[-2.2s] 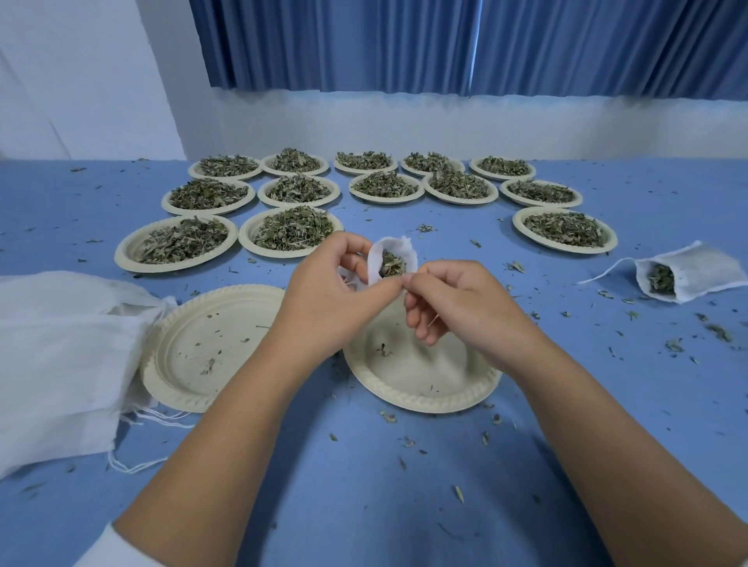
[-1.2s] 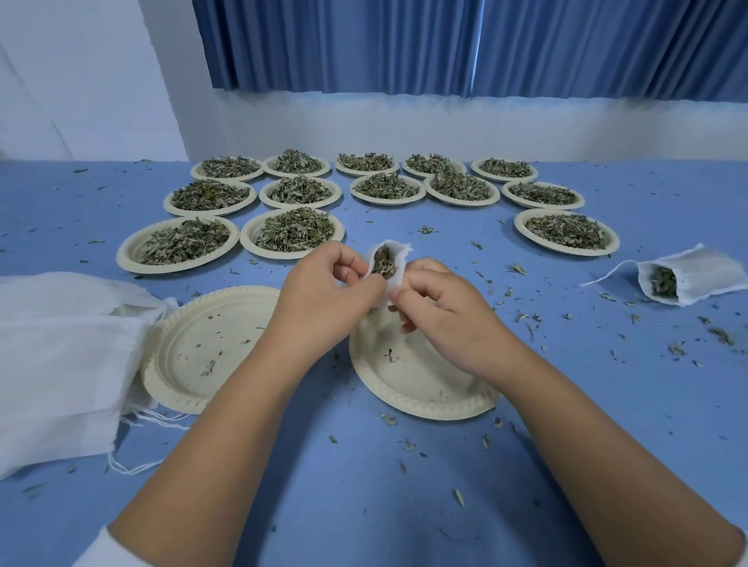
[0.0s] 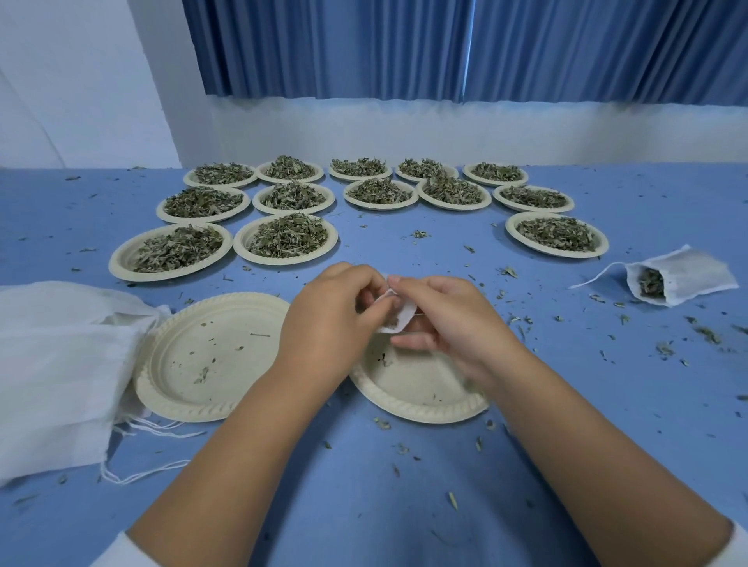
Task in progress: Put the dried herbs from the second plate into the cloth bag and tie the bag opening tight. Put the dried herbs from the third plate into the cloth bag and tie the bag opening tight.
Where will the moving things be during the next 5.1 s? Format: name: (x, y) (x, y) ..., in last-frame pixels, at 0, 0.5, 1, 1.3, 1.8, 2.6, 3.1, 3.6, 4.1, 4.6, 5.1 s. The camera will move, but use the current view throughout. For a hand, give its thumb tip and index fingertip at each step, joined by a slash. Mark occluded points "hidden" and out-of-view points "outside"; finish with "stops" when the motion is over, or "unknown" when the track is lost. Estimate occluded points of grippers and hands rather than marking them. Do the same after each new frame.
white drawstring cloth bag: (397, 312) (388, 297) (382, 300) (375, 291) (373, 295) (424, 243) (491, 244) stops
empty paper plate: (418, 372) (418, 372) (418, 372) (418, 372) (418, 372) (418, 372) (418, 372) (427, 358) (256, 330) (198, 354) (207, 356)
left hand: (396, 295)/(386, 301) (399, 311)/(383, 292) (372, 305)/(366, 304) (365, 279)/(358, 283) (371, 316)/(352, 297) (377, 286)/(370, 267) (359, 304)/(362, 297) (364, 311)/(357, 310) (230, 279)/(245, 267) (189, 303)/(183, 305) (239, 270)/(238, 270)
right hand: (387, 275)/(388, 301) (395, 276)/(387, 294) (387, 284)/(380, 302) (361, 305)/(372, 332) (384, 310)/(386, 328) (447, 264)/(452, 261) (497, 269)/(488, 257) (441, 309)/(462, 321) (335, 287)/(340, 299) (275, 263)/(301, 298) (321, 251)/(326, 260)

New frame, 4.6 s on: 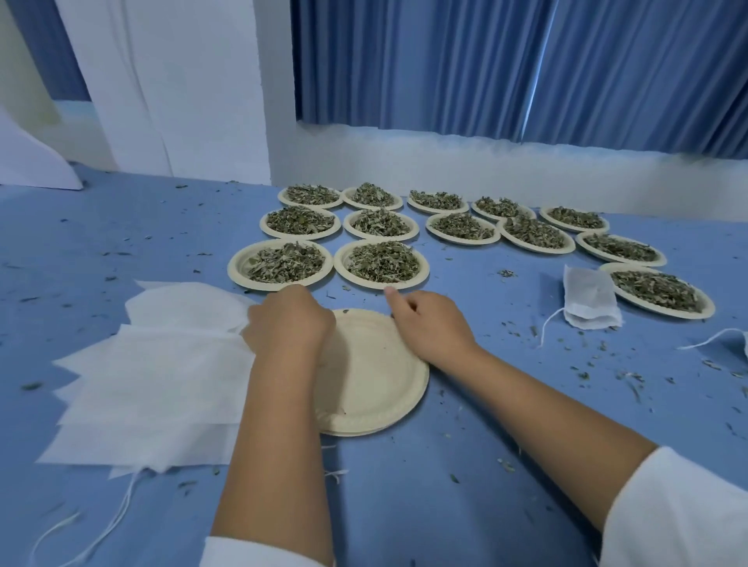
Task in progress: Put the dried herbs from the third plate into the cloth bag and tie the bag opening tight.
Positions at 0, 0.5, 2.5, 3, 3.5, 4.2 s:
empty paper plate: (356, 372) (358, 374) hidden hidden (393, 342) (393, 342)
paper plate of dried herbs: (381, 263) (385, 265) (495, 391) stops
white drawstring cloth bag: (169, 376) (169, 376) (174, 378) (272, 215) (424, 276) (447, 306)
left hand: (308, 317)/(299, 317) (357, 292)/(354, 292) unknown
right hand: (388, 288)/(409, 325) (416, 280)/(419, 289) (238, 353)/(280, 343) (332, 241)/(338, 259) (459, 273)/(455, 292) (479, 291)/(490, 305)

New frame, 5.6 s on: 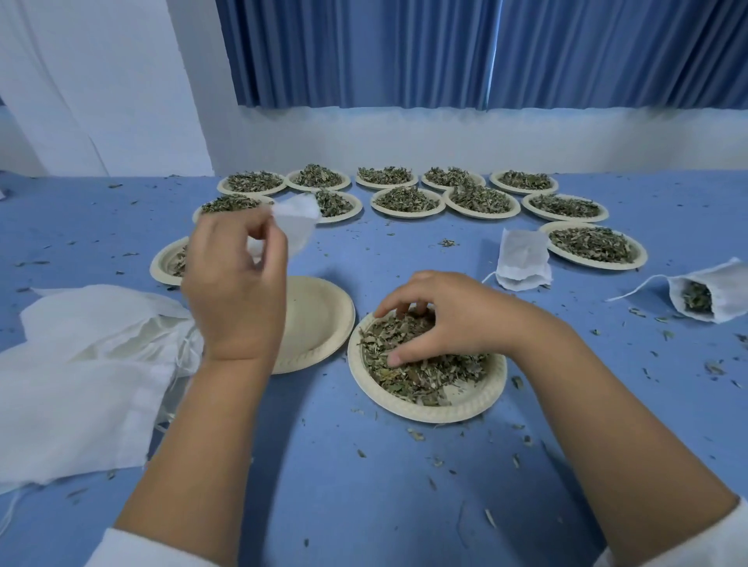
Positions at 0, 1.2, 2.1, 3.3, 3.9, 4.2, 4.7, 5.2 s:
white drawstring cloth bag: (290, 224) (373, 298) (377, 311) (398, 284) (382, 289) (382, 291) (380, 290) (378, 314)
left hand: (259, 224)/(266, 221) (361, 274)/(368, 277) (377, 279)/(384, 284) (394, 272)/(401, 277) (370, 268)/(375, 272) (368, 271)/(372, 275) (366, 268)/(373, 273) (383, 274)/(389, 277)
right hand: (383, 361)/(371, 319) (386, 290)/(397, 280) (401, 286)/(389, 283) (392, 286)/(390, 288) (401, 316)/(411, 306) (406, 342)/(405, 318) (417, 309)/(415, 285) (415, 267)/(407, 252)

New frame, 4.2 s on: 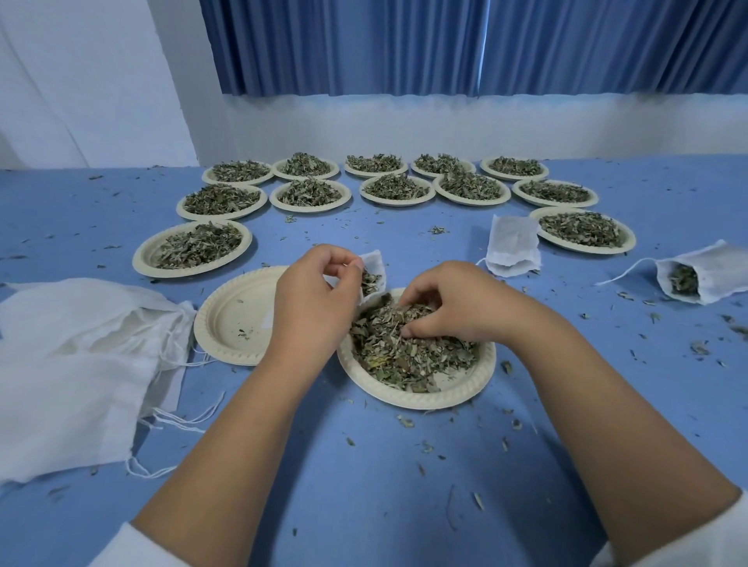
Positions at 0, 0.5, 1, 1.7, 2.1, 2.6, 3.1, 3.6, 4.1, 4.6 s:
white drawstring cloth bag: (369, 278) (368, 277) (366, 301) (361, 298) (298, 287) (286, 290) (372, 293) (385, 292) (367, 290) (375, 293)
left hand: (355, 258)/(359, 262) (353, 255)/(360, 260) (370, 261)/(376, 264) (365, 255)/(368, 261) (384, 269)/(387, 277) (371, 263)/(375, 267) (374, 263)/(380, 266) (383, 264)/(387, 271) (357, 255)/(361, 260) (371, 262)/(377, 266)
right hand: (395, 330)/(394, 305) (405, 296)/(403, 271) (402, 253)/(394, 238) (376, 282)/(379, 269) (381, 279)/(379, 277) (386, 274)/(383, 266) (377, 271)/(378, 279) (388, 267)/(398, 275) (407, 287)/(406, 274) (383, 283)/(397, 272)

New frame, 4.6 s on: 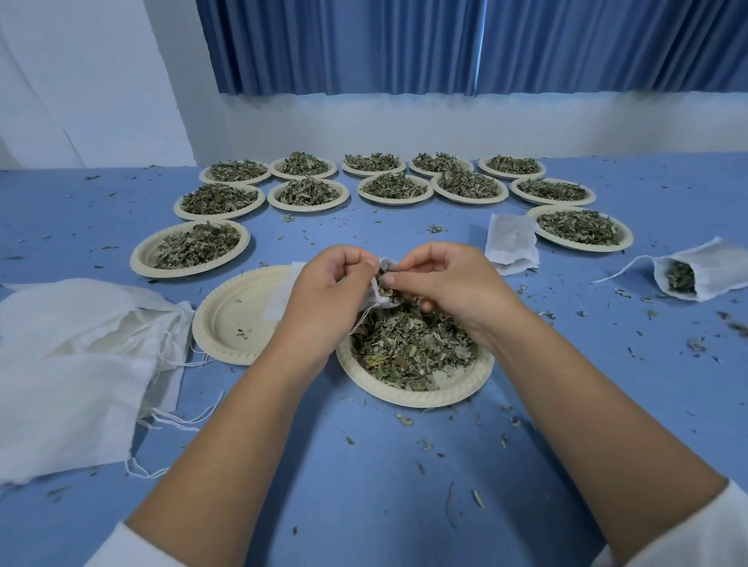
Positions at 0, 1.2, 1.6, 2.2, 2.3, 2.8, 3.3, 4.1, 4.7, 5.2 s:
white drawstring cloth bag: (374, 292) (378, 274) (391, 283) (367, 268) (366, 267) (368, 270) (364, 269) (365, 293) (369, 295) (374, 302)
left hand: (370, 261)/(376, 265) (359, 247)/(367, 254) (388, 261)/(394, 266) (343, 247)/(351, 252) (343, 246)/(350, 252) (348, 246)/(352, 253) (342, 244)/(347, 250) (356, 254)/(364, 257) (364, 253)/(369, 256) (380, 268)/(385, 273)
right hand: (382, 282)/(395, 270) (392, 268)/(385, 266) (383, 288)/(379, 285) (398, 261)/(392, 282) (387, 296)/(388, 299) (373, 340)/(371, 318) (380, 313)/(381, 298) (385, 253)/(397, 242) (386, 284)/(398, 275) (389, 292)/(384, 285)

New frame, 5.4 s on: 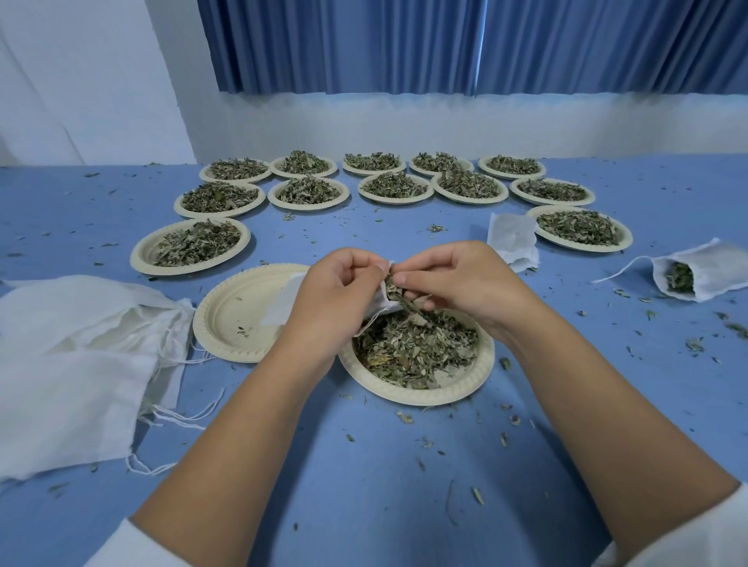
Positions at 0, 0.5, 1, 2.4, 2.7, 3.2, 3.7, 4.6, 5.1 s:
white drawstring cloth bag: (376, 298) (389, 282) (394, 286) (381, 284) (395, 284) (387, 281) (390, 282) (365, 270) (364, 269)
left hand: (381, 263)/(386, 266) (383, 256)/(390, 261) (409, 276)/(415, 280) (381, 254)/(386, 257) (395, 261)/(401, 265) (376, 248)/(381, 252) (384, 254)/(388, 258) (342, 241)/(348, 246) (342, 241)/(349, 246)
right hand: (392, 284)/(391, 274) (382, 275)/(381, 272) (393, 285)/(401, 287) (383, 278)/(392, 273) (385, 283)/(385, 276) (384, 266)/(383, 258) (381, 273)/(374, 278) (373, 353)/(362, 314) (375, 324)/(371, 305)

